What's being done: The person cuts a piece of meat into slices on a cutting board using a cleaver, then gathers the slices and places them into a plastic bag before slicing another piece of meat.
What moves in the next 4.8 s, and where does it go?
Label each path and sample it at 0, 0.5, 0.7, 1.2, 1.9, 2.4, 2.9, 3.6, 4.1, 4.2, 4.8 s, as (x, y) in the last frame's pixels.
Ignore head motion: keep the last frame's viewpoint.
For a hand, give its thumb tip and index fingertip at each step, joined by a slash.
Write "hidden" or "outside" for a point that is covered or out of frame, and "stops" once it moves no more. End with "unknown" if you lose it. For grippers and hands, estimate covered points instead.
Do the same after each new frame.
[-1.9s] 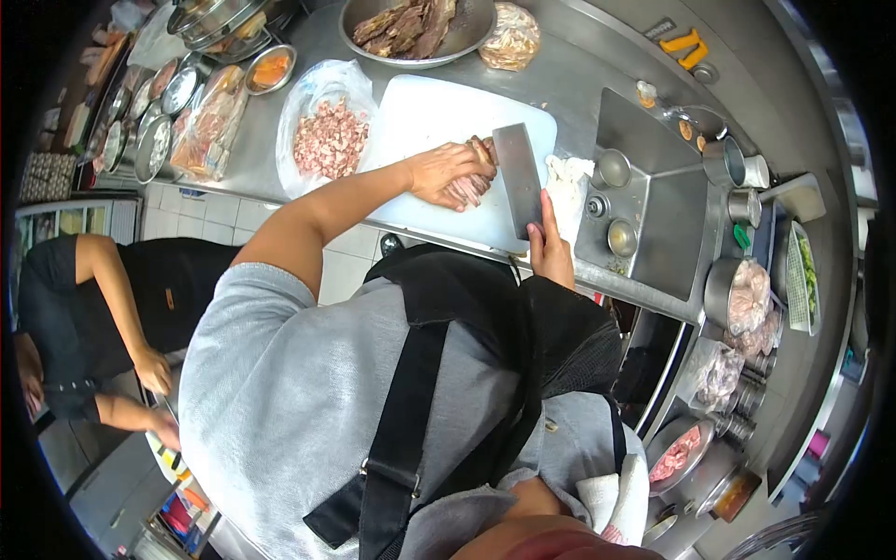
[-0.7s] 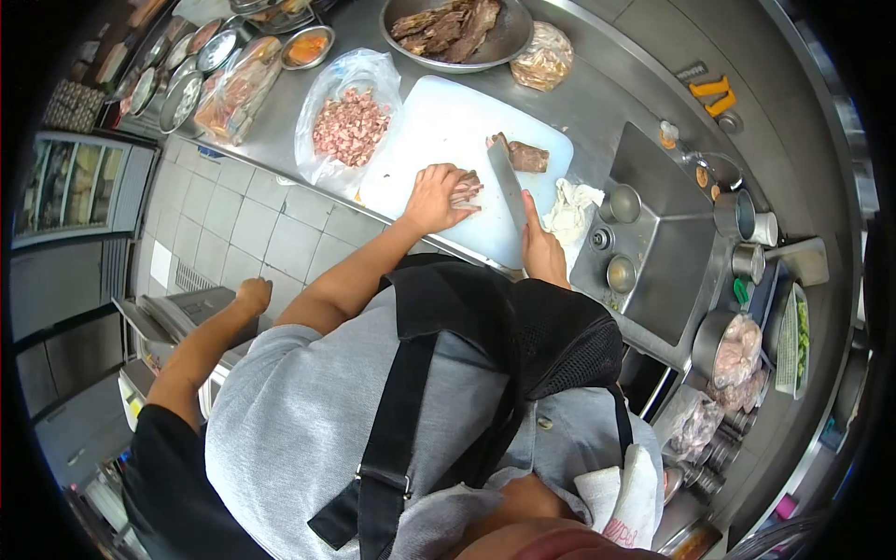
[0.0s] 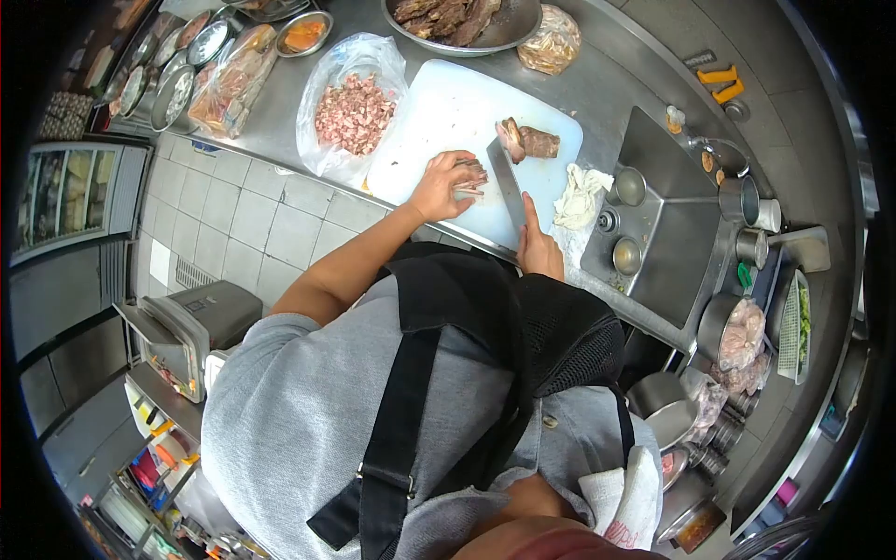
steel cleaver: (505, 182) (497, 184) (490, 181) (482, 168) (478, 164) (487, 178) (477, 164) (474, 168) stops
right hand: (526, 234)/(531, 195) (520, 237)/(521, 195) (518, 241)/(515, 191) (512, 226)/(506, 178) (506, 223)/(499, 175) (515, 241)/(511, 191) (508, 224)/(501, 175) (500, 221)/(496, 175) (497, 224)/(491, 177) (499, 222)/(495, 176) (488, 217)/(490, 176)

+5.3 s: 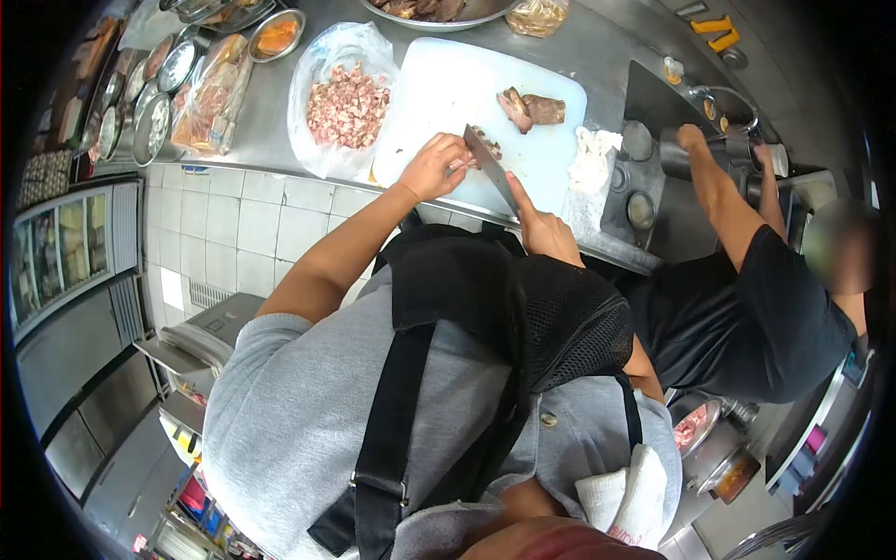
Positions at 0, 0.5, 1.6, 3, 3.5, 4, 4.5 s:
steel cleaver: (489, 164) (479, 150) (474, 144) (472, 161) (461, 152) (462, 146) (460, 172)
left hand: (463, 168)/(464, 159) (463, 166)/(464, 157) (455, 170)/(459, 163) (452, 172)/(455, 168) (449, 173)/(451, 168) (450, 177)/(447, 169) (443, 173)/(443, 170)
right hand: (529, 222)/(514, 170) (522, 208)/(506, 159) (510, 196)/(498, 152) (510, 216)/(503, 170) (497, 199)/(488, 158) (496, 196)/(490, 155) (496, 237)/(488, 182)

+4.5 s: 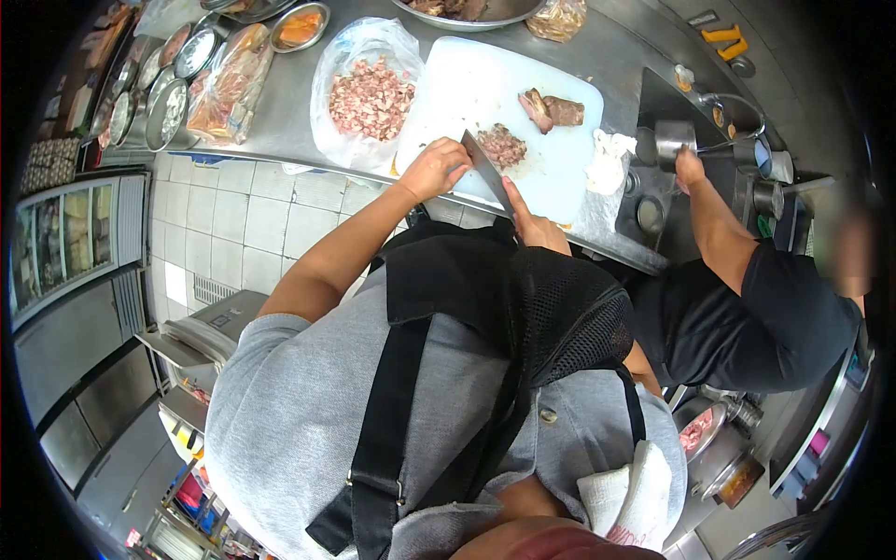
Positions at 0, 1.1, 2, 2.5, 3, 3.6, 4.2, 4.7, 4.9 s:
steel cleaver: (484, 167) (518, 188) (527, 148) (565, 187) (572, 191) (561, 179) (538, 160) (516, 145) (514, 135)
bunch of cut meat slices: (500, 147) (519, 153) hidden hidden hidden hidden hidden hidden hidden
narrow piece of cured meat: (536, 109) (536, 109) (536, 109) (536, 109) (529, 126) (509, 159) stops
left hand: (466, 169)/(466, 165) (531, 166)/(534, 145) (357, 57)/(359, 48) (515, 101)/(526, 85) (513, 119)/(526, 115) (494, 156)/(516, 151) (507, 158)/(512, 148) stops
right hand: (518, 232)/(512, 178) (512, 219)/(540, 197) (532, 193)/(550, 160) (577, 231)/(586, 200) (585, 234)/(593, 202) (579, 221)/(585, 196) (560, 208)/(565, 204) (540, 199)/(544, 192) (538, 180)/(544, 180)

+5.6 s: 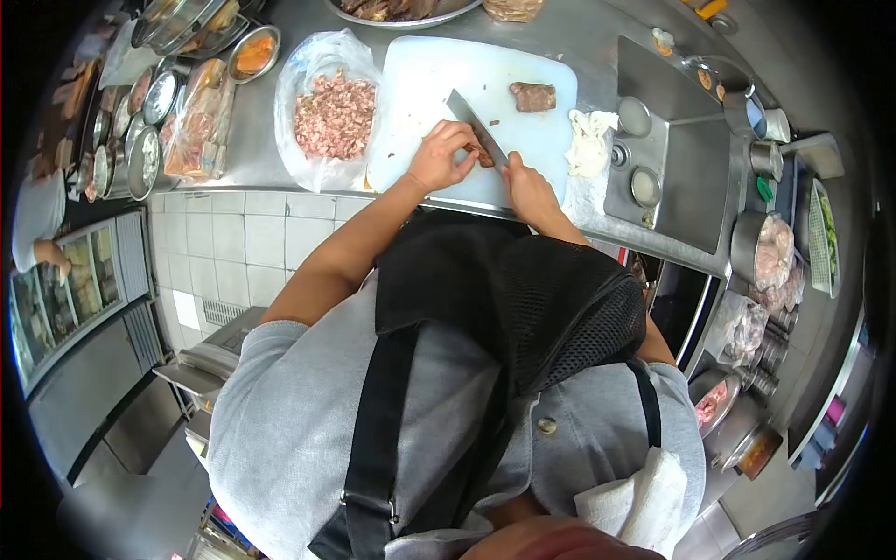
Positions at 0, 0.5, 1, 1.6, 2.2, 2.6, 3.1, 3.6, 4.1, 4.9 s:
steel cleaver: (475, 126) (499, 153) (470, 126) (482, 126) (494, 151) (485, 142) (476, 133) (471, 124) (495, 158) (479, 136)
right hand: (505, 171)/(514, 169) (527, 196)/(537, 195) (498, 168)/(507, 166) (513, 172)/(521, 167) (521, 192)/(529, 189) (511, 178)/(520, 178) (504, 183)/(513, 180) (501, 168)/(511, 165) (522, 198)/(531, 194) (507, 176)/(516, 174)

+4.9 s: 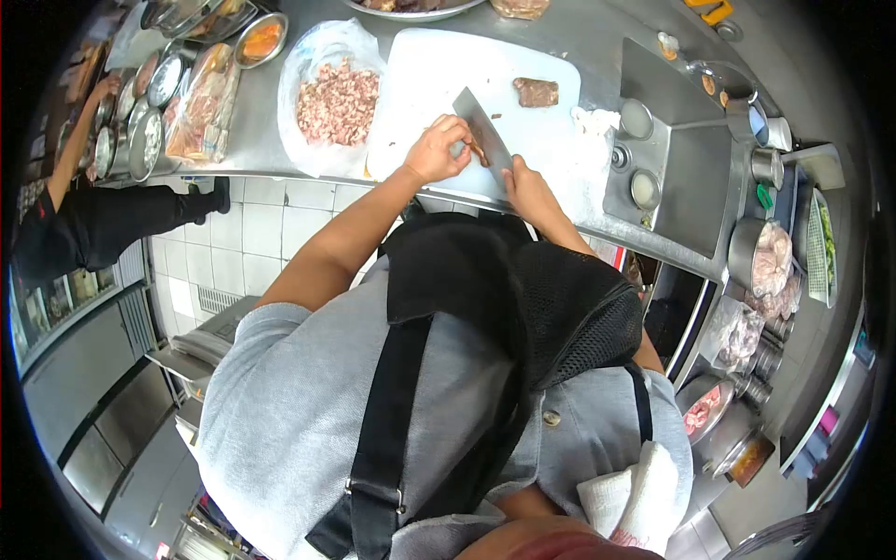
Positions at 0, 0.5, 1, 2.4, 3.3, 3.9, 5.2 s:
steel cleaver: (480, 129) (481, 121) (483, 130) (486, 127) (514, 180) (549, 176) (542, 155)
narrow piece of cured meat: (477, 151) (478, 149) (475, 152) (480, 149) (482, 135) (493, 151) (504, 144)
reddish-brown meat rind: hidden hidden hidden hidden (453, 31) outside outside
left hand: (465, 146)/(465, 142) (464, 146)/(467, 137) (461, 154)/(464, 143) (465, 146)/(470, 141) (452, 53)/(437, 42) (480, 163)/(495, 140) (506, 159)/(504, 131)
right hand: (507, 169)/(516, 167) (512, 162)/(519, 159) (511, 167)/(519, 161) (512, 169)/(518, 165) (537, 221)/(544, 217) (563, 220)/(564, 222) (563, 195)/(568, 195)

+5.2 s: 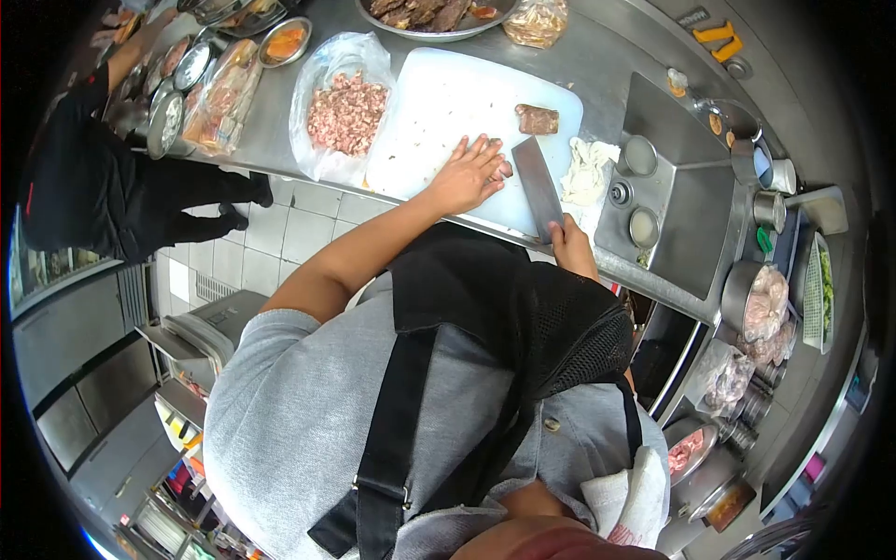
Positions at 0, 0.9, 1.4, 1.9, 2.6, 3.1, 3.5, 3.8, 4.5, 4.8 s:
steel cleaver: (536, 182) (504, 146) (550, 184) (552, 203) (527, 171) (518, 168) (517, 171) (507, 156) (507, 174) (495, 148)
narrow piece of cured meat: (500, 168) (477, 179) (480, 172) (499, 162) (493, 170) stops
left hand: (500, 183)/(501, 155) (447, 198)/(439, 176) (457, 188)/(459, 168) (492, 180)/(498, 163) (491, 156)/(500, 143) (488, 168)/(494, 159) (491, 166)/(494, 162) (489, 170)/(492, 164) (486, 169)/(486, 163) (483, 172)/(482, 168)
right hand: (552, 222)/(559, 224) (359, 235)/(357, 227) (537, 219)/(538, 213) (566, 245)/(568, 243) (536, 214)/(545, 214) (535, 212)/(544, 210) (532, 214)/(540, 214) (525, 202)/(532, 200) (527, 216)/(534, 217) (516, 195)/(524, 194)

